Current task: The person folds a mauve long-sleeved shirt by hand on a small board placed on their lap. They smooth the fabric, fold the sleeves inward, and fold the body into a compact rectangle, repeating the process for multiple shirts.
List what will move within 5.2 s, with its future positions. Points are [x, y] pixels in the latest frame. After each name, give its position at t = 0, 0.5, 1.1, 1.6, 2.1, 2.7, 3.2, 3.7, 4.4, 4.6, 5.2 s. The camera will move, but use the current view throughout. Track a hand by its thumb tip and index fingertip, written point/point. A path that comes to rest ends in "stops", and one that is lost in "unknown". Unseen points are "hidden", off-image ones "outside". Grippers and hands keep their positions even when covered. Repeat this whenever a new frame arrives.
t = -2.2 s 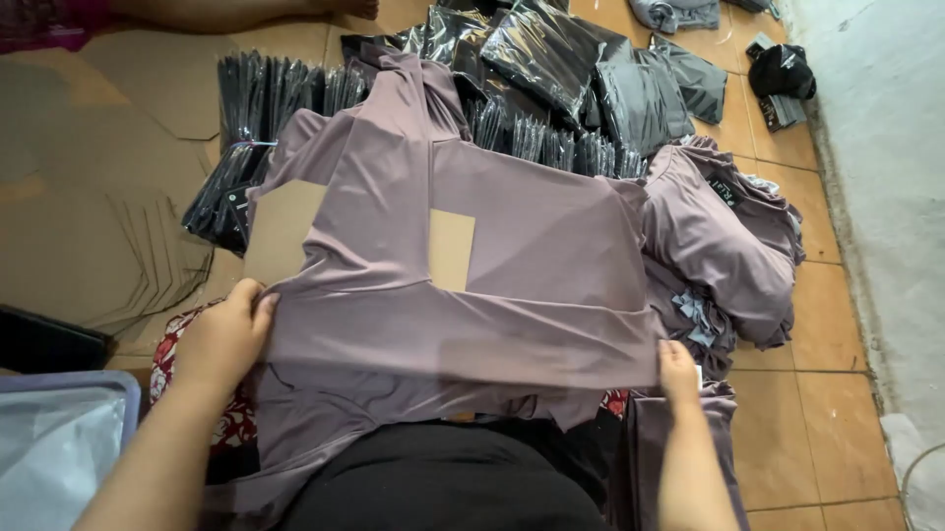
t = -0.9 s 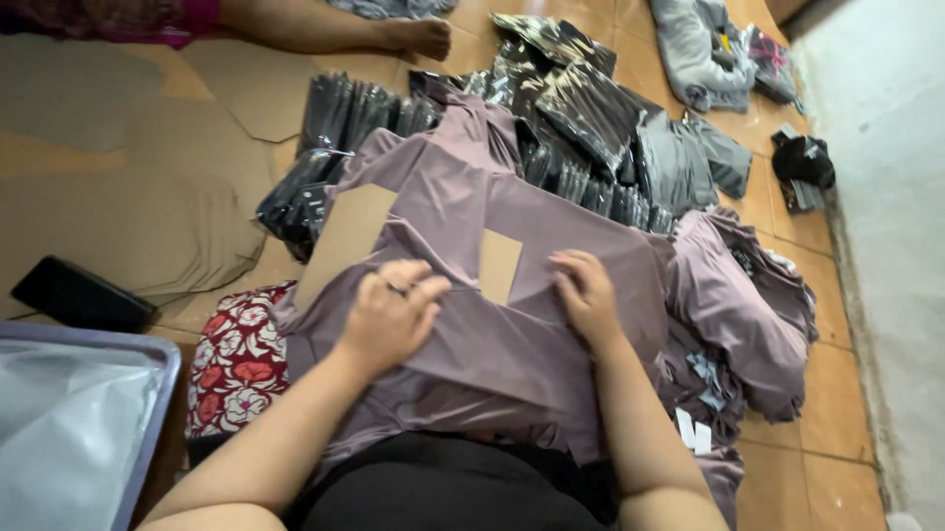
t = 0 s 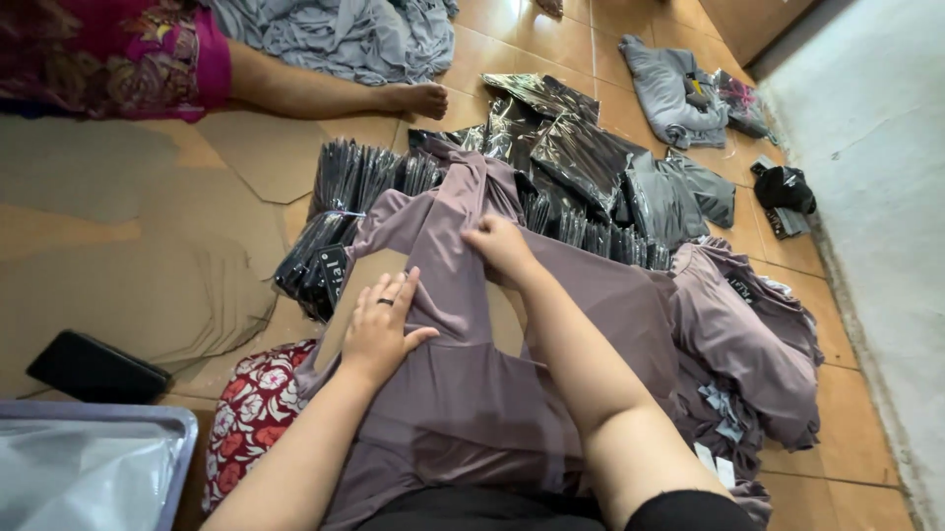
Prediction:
mauve long-sleeved shirt: [480, 336] [489, 336] [515, 337] [509, 343] [507, 337] [506, 336] [507, 338] [522, 346] [522, 345] [525, 347] [504, 353]
left hand: [439, 334]/[416, 271] [424, 319]/[414, 281] [393, 309]/[405, 299] [393, 313]/[406, 318] [495, 308]/[492, 282] [496, 316]/[503, 278] [492, 301]/[489, 262] [456, 186]/[416, 193] [460, 191]/[403, 178] [467, 188]/[429, 181] [440, 295]/[441, 294]
right hand: [456, 240]/[471, 245] [645, 86]/[694, 60] [772, 202]/[750, 184] [707, 397]/[681, 381] [525, 289]/[529, 287] [518, 290]/[516, 287] [517, 290]/[514, 288] [517, 294]/[519, 292] [515, 299]/[518, 295] [512, 298]/[516, 295] [512, 296]/[514, 267]

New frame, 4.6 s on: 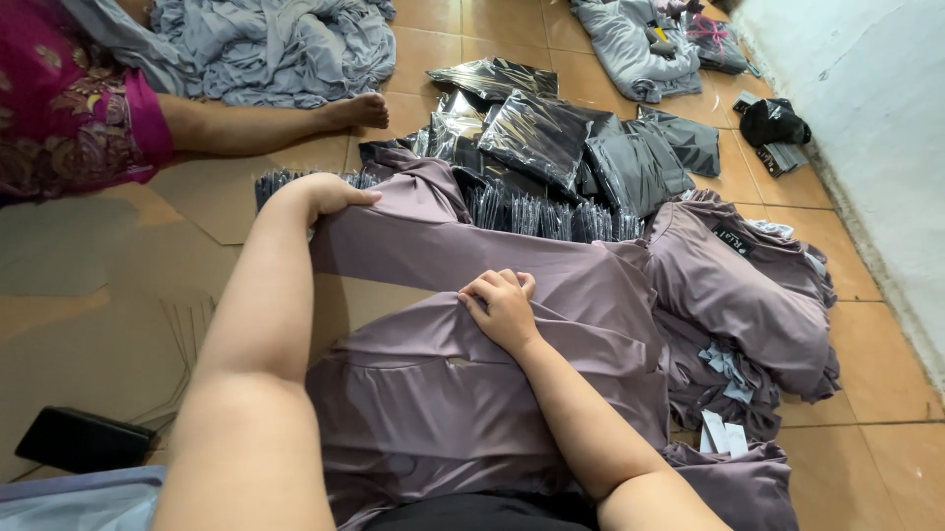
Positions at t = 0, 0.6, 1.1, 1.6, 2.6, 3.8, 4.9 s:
mauve long-sleeved shirt: [480, 347] [451, 359] [459, 365] [468, 372] [450, 365] [406, 366] [466, 374]
left hand: [384, 197]/[352, 197] [363, 314]/[367, 312] [326, 353]/[333, 357] [305, 365]/[314, 367] [301, 366]/[309, 367] [316, 366]/[325, 363] [316, 346]/[326, 341]
right hand: [461, 298]/[465, 295] [461, 297]/[452, 268] [533, 322]/[529, 304] [720, 380]/[700, 362] [650, 316]/[655, 323] [390, 199]/[396, 217] [710, 390]/[723, 359]

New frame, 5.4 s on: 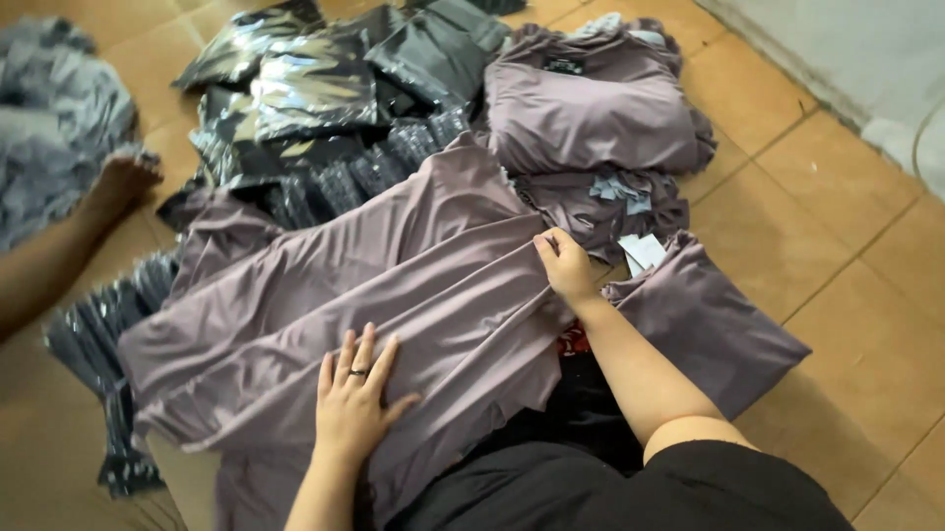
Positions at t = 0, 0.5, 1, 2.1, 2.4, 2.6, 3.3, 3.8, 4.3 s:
mauve long-sleeved shirt: [396, 347] [391, 339] [388, 340] [381, 348] [377, 340] [372, 348] [365, 350] [311, 430] [275, 453]
left hand: [420, 398]/[394, 340] [424, 414]/[383, 336] [426, 410]/[388, 336] [427, 409]/[390, 338] [426, 408]/[391, 338] [426, 410]/[392, 340] [454, 375]/[438, 316] [372, 376]/[369, 353] [191, 487]/[188, 441]
right hand: [539, 237]/[539, 248] [499, 256]/[495, 220] [541, 226]/[531, 221] [568, 258]/[558, 242] [548, 257]/[547, 238] [521, 277]/[506, 260] [532, 284]/[530, 251] [465, 471]/[430, 461] [411, 489]/[381, 474]

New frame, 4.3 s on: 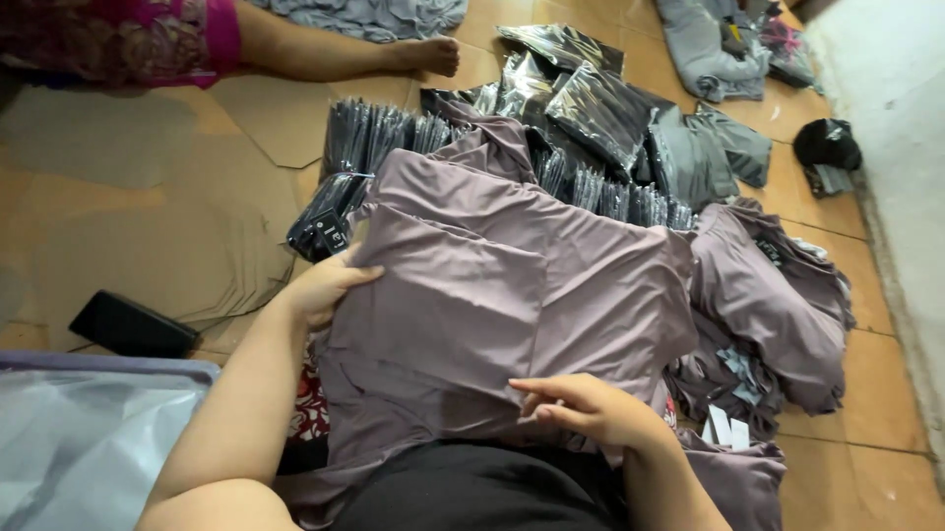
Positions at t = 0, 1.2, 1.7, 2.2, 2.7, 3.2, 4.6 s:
mauve long-sleeved shirt: [436, 302] [434, 298] [433, 299] [444, 296] [688, 330] [734, 526] [744, 503]
mauve long-sleeved shirt: [569, 295] [569, 295] [569, 295] [569, 295] [569, 295] [569, 295] [505, 306]
left hand: [382, 271]/[389, 241] [417, 291]/[407, 244] [418, 293]/[409, 246] [413, 287]/[403, 243] [473, 268]/[486, 244] [503, 274]/[524, 269] [404, 281]/[393, 234]
right hand: [539, 411]/[510, 383] [536, 308]/[564, 284] [500, 325]/[501, 305] [493, 322]/[493, 306] [728, 405]/[715, 400] outside [638, 394]/[641, 384]

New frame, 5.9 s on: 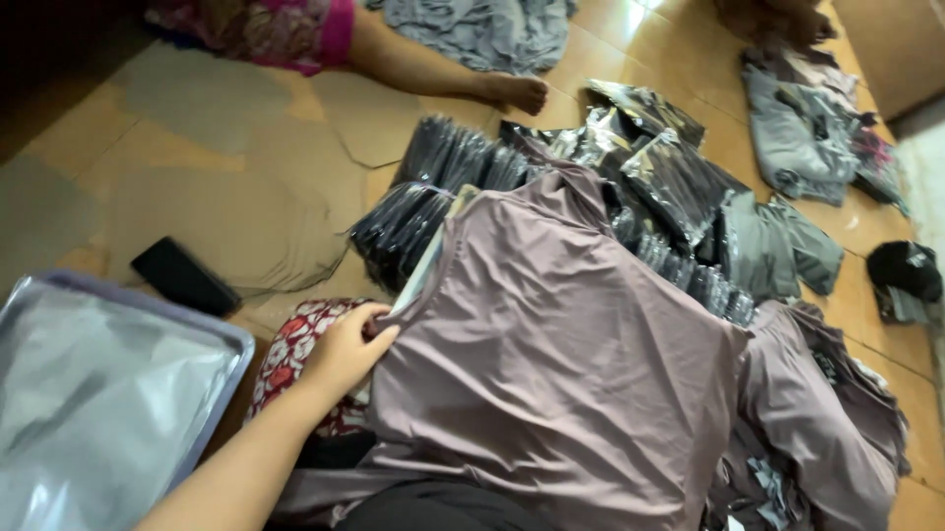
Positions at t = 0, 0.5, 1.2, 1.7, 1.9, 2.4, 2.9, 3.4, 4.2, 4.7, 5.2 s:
mauve long-sleeved shirt: [546, 354] [546, 352] [546, 352] [546, 352] [546, 352] [546, 352] [546, 352] [546, 352] [546, 385] stops
brown cardboard insert: [214, 229] [198, 226] [197, 222] [195, 219] [194, 223] [399, 200] [664, 486] [582, 352] [534, 351] [617, 323] [617, 323]
left hand: [397, 332]/[391, 310] [307, 252]/[298, 237] [281, 257]/[266, 258] [282, 254]/[254, 244] [256, 252]/[268, 256] [318, 242]/[335, 245] [421, 331]/[441, 345] [389, 328]/[391, 321] [381, 425]/[375, 442] [364, 454]/[342, 465] [381, 487]/[375, 477]
right hand: [751, 505]/[792, 501] [617, 360]/[630, 339] [607, 360]/[613, 345] [607, 360]/[612, 344] [608, 361]/[613, 346] [626, 373]/[649, 351] [608, 463]/[740, 455] [670, 467]/[680, 454] [538, 428]/[518, 422] [571, 526]/[574, 493] [579, 528]/[576, 486]

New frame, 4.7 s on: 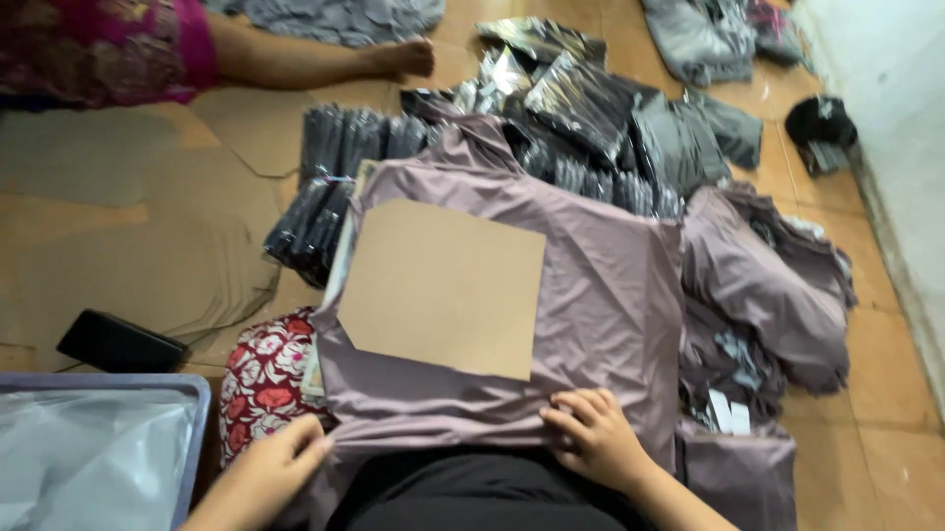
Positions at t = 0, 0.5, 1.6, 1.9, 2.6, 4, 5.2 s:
mauve long-sleeved shirt: [502, 324] [502, 328] [509, 299] [516, 297] [512, 305] [520, 317] [514, 321]
left hand: [331, 443]/[313, 460] [363, 468]/[356, 462] [387, 124]/[409, 137] [371, 205]/[362, 176] [355, 284]/[360, 277] [342, 298]/[339, 304] [433, 278]/[419, 233]
right hand: [550, 445]/[544, 414] [558, 444]/[547, 408] [753, 367]/[751, 351] [672, 385]/[673, 363] [695, 359]/[693, 351] [752, 375]/[756, 377] [512, 249]/[518, 250]

